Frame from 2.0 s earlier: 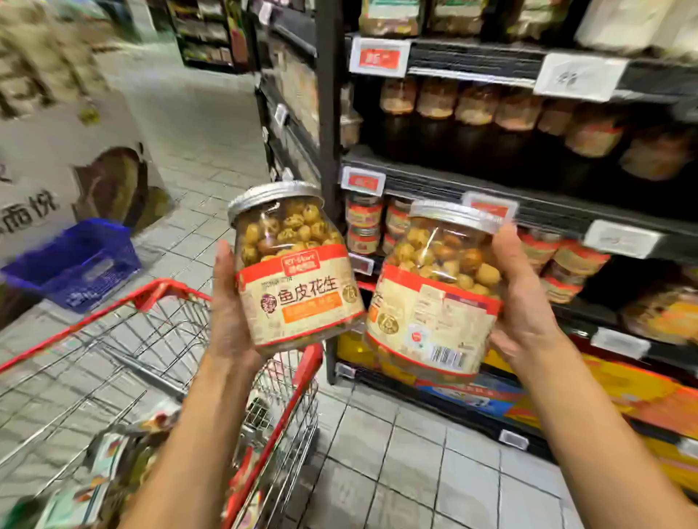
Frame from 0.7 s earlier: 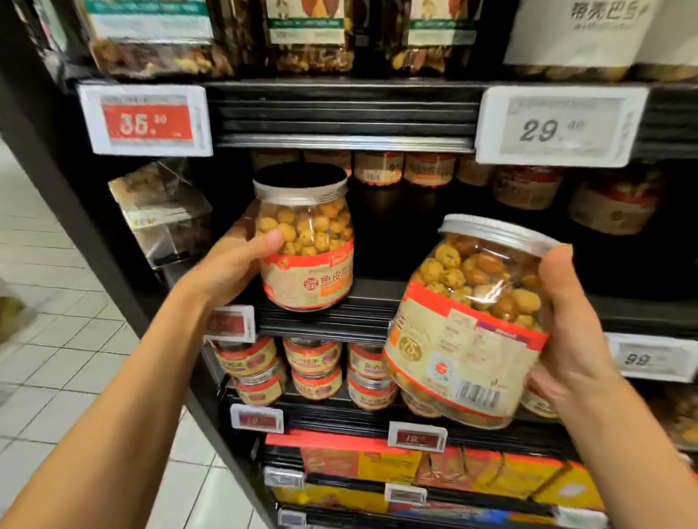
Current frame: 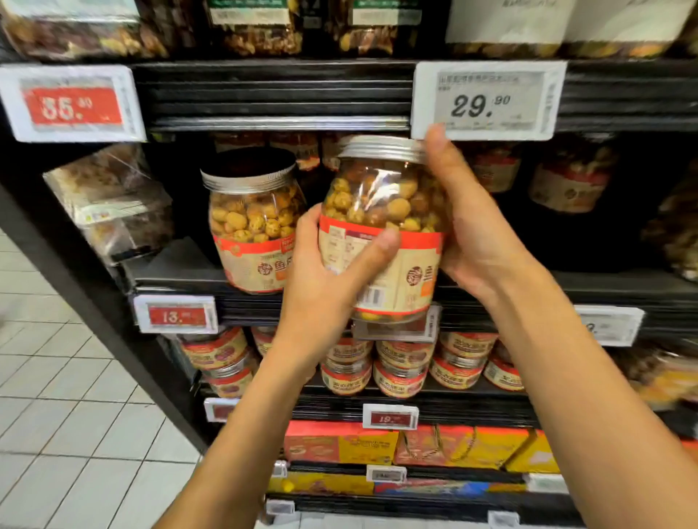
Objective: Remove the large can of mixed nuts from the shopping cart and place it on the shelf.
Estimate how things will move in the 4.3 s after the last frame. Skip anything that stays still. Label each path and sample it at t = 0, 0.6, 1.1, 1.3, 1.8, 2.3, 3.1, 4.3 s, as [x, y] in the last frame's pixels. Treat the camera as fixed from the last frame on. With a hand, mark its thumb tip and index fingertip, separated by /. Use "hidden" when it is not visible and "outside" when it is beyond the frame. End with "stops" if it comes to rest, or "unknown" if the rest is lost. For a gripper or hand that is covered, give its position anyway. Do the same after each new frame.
jar of coated peanuts with red and cream label: [255, 224] [255, 224] [255, 224] [255, 224] [210, 215] [181, 222] [171, 220] [171, 220]
jar of coated peanuts with red and cream label: [384, 231] [389, 226] [299, 214] [259, 192] [259, 192] [259, 192] [327, 202] [282, 218]
left hand: [393, 244]/[356, 210] [349, 267]/[350, 240] [290, 272]/[272, 236] [200, 268]/[204, 241] [136, 232]/[162, 216] [98, 253]/[136, 232] [264, 209]/[294, 216] [79, 459]/[125, 436]
right hand: [429, 135]/[380, 157] [478, 224]/[432, 222] [390, 215]/[358, 231] [363, 221]/[341, 230] [253, 194]/[235, 214] [251, 215]/[241, 230] [400, 186]/[364, 205] [254, 360]/[201, 407]

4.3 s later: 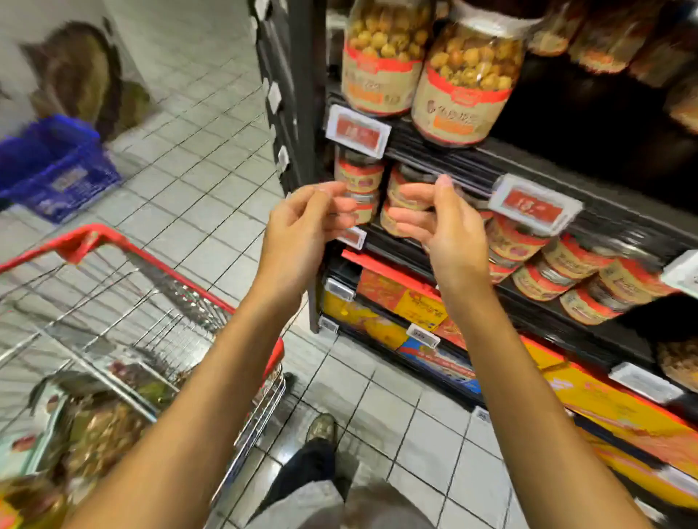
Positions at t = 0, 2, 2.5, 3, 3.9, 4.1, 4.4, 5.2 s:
small clear can of cashews with red label: hidden outside outside outside [549, 336] [557, 339] [570, 343] [600, 353]
small clear can of cashews with red label: hidden outside outside outside [630, 340] [620, 337] [614, 309] [608, 322]
left hand: [325, 188]/[349, 188] outside unknown
right hand: [439, 176]/[400, 190] outside/[99, 523] outside outside [601, 326]/[661, 339] [592, 319]/[657, 338] [581, 302]/[649, 315] [556, 368]/[615, 325]

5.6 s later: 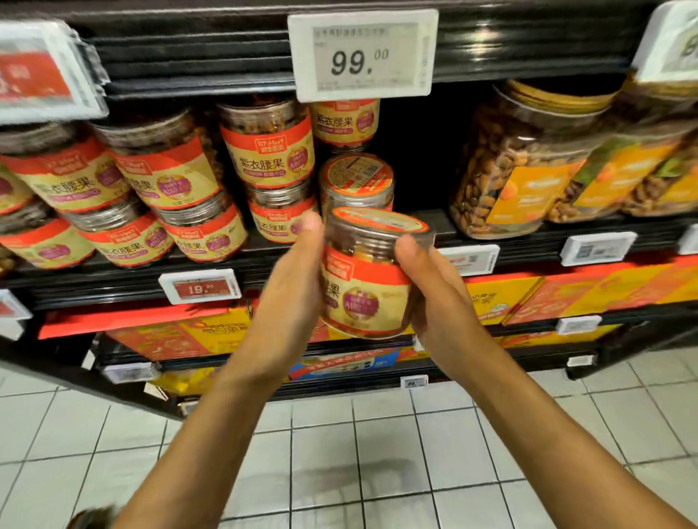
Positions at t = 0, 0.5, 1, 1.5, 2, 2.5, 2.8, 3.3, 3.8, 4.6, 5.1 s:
small clear can of cashews with red label: [371, 273] [353, 236] [360, 154] stops
left hand: [319, 211]/[374, 220] [289, 196]/[329, 199] [297, 160]/[311, 144] [325, 201]/[325, 180] [337, 201]/[328, 176] outside/[60, 420] unknown
right hand: [381, 253]/[362, 230] [433, 275]/[396, 232] [421, 145]/[386, 140] [413, 177]/[385, 167] [414, 175]/[389, 170] [237, 337]/[193, 344] unknown

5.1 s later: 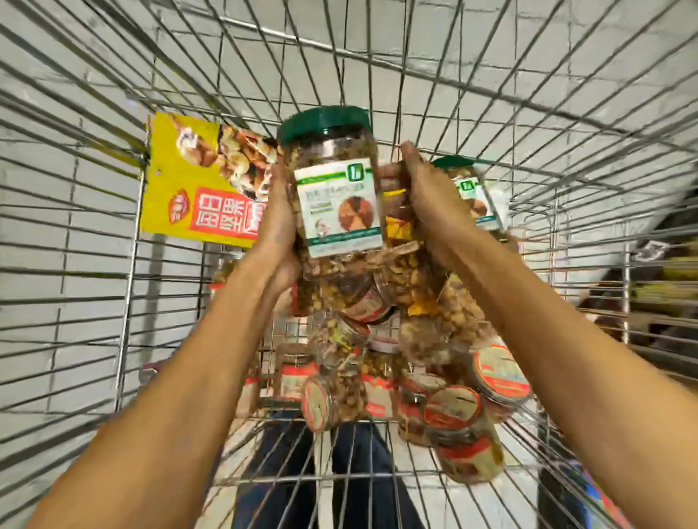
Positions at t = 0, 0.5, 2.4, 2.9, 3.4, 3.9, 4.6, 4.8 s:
large green-lidded jar of mixed nuts: [336, 191] [412, 223] hidden hidden hidden hidden hidden hidden
left hand: [281, 161]/[341, 180] [351, 145]/[435, 197] unknown
right hand: [403, 139]/[366, 177] [442, 207]/[404, 249] unknown

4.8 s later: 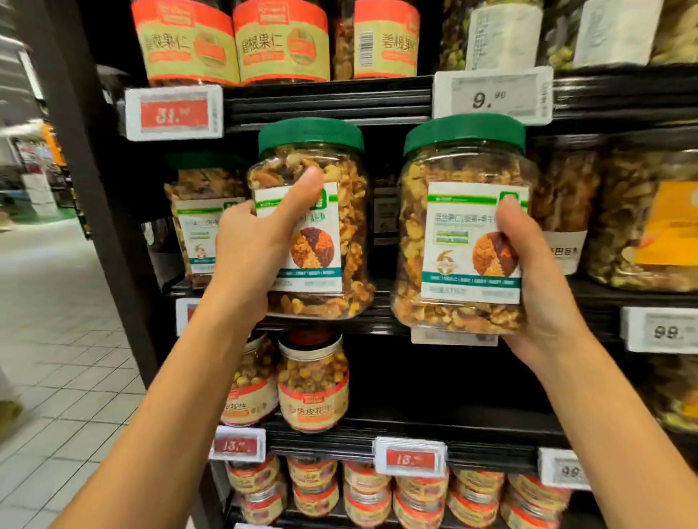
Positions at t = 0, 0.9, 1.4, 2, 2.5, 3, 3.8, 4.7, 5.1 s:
large green-lidded jar of mixed nuts: [464, 225] [435, 237] [390, 234] [396, 216] [392, 225] [392, 219] [401, 216] stops
large green-lidded jar of mixed nuts: [311, 220] [296, 217] [296, 217] [296, 217] [296, 217] [296, 217] [296, 217] [296, 216] [270, 218]
left hand: [324, 181]/[326, 210] [373, 230]/[402, 223] [350, 188]/[395, 202] [344, 180]/[384, 186] [322, 237]/[354, 222] [368, 249]/[370, 233] [371, 246]/[399, 241] [281, 259]/[265, 229] [265, 276]/[253, 236]
right hand: [501, 209]/[454, 207] [458, 222]/[410, 234] [409, 196]/[368, 234] [407, 175]/[372, 210] [450, 219]/[410, 227] [434, 209]/[400, 228] [456, 221]/[419, 247] [331, 220]/[301, 227] [321, 218]/[280, 228]

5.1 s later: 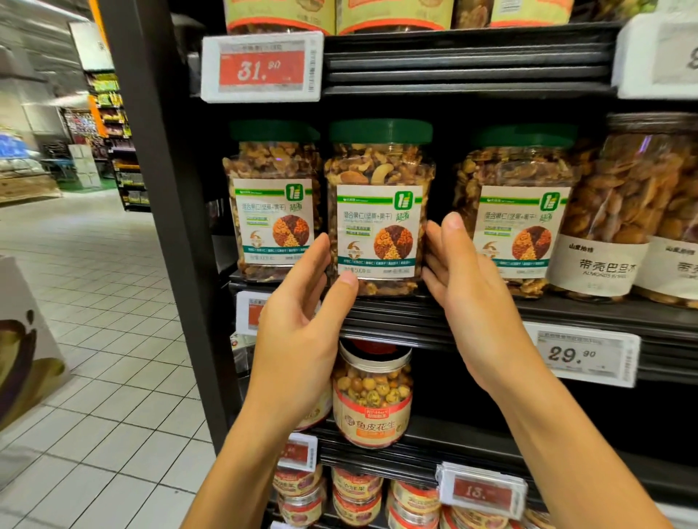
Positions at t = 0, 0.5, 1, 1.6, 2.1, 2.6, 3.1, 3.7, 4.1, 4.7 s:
large green-lidded jar of mixed nuts: [517, 213] [517, 213] [517, 213] [517, 213] [517, 213] [517, 213] [517, 213] [513, 213] [498, 215] hidden
large green-lidded jar of mixed nuts: [378, 207] [378, 204] [378, 204] [378, 204] [393, 205] [391, 206] [376, 208] [358, 217] stops
left hand: [352, 276]/[334, 226] [275, 281]/[264, 239] [275, 241]/[271, 207] [344, 275]/[314, 221] [382, 242]/[347, 211] [374, 257]/[369, 219] [366, 272]/[344, 225] [501, 260]/[497, 207] [476, 272]/[437, 220] outside
right hand: [436, 210]/[397, 222] [314, 252]/[297, 226] [304, 226]/[315, 211] [421, 236]/[435, 198] [423, 244]/[448, 208] [434, 209]/[395, 214] [473, 235]/[426, 224] [541, 247]/[522, 226] [536, 260]/[519, 223] outside

